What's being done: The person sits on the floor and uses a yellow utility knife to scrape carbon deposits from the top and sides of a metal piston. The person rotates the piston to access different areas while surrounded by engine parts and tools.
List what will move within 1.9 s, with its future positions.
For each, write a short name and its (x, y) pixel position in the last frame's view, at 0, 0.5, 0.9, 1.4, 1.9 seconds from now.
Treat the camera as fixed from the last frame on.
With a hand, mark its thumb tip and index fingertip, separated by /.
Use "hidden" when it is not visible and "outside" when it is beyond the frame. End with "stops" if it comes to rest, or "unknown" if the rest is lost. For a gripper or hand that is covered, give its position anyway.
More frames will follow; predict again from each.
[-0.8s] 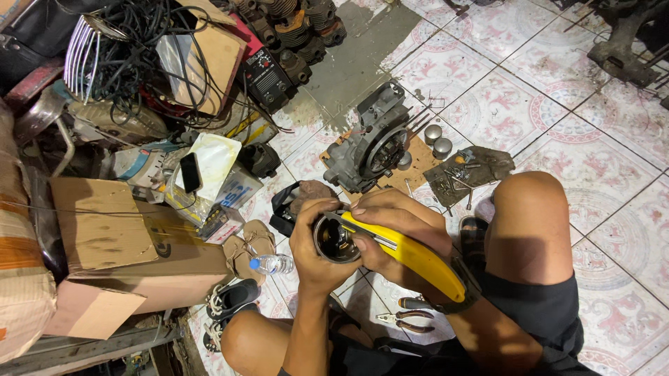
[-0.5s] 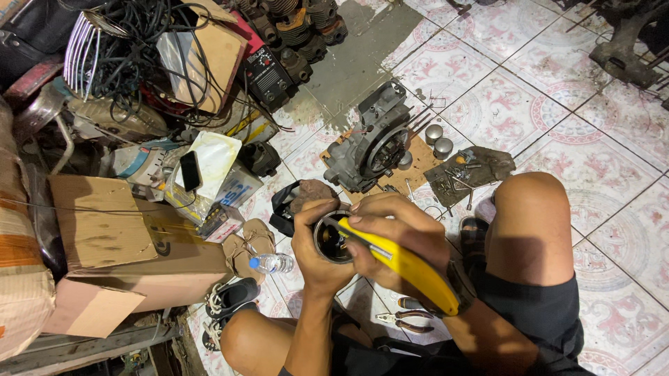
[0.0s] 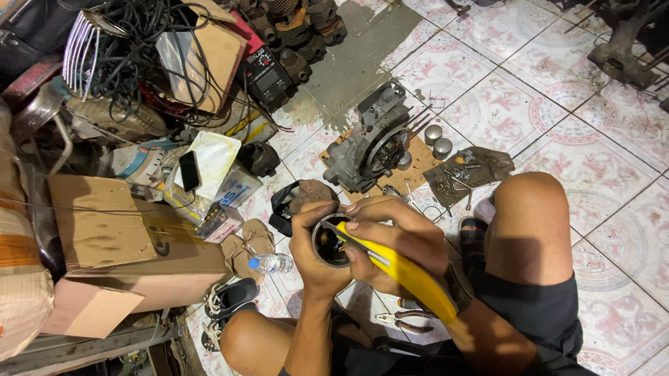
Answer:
left hand: (360, 237)/(328, 210) (361, 237)/(332, 211) (364, 240)/(334, 213) (367, 244)/(338, 215) (369, 247)/(342, 216)
right hand: (349, 246)/(345, 227) (355, 241)/(350, 223) (352, 254)/(348, 234) (350, 257)/(344, 240) (346, 259)/(344, 246)

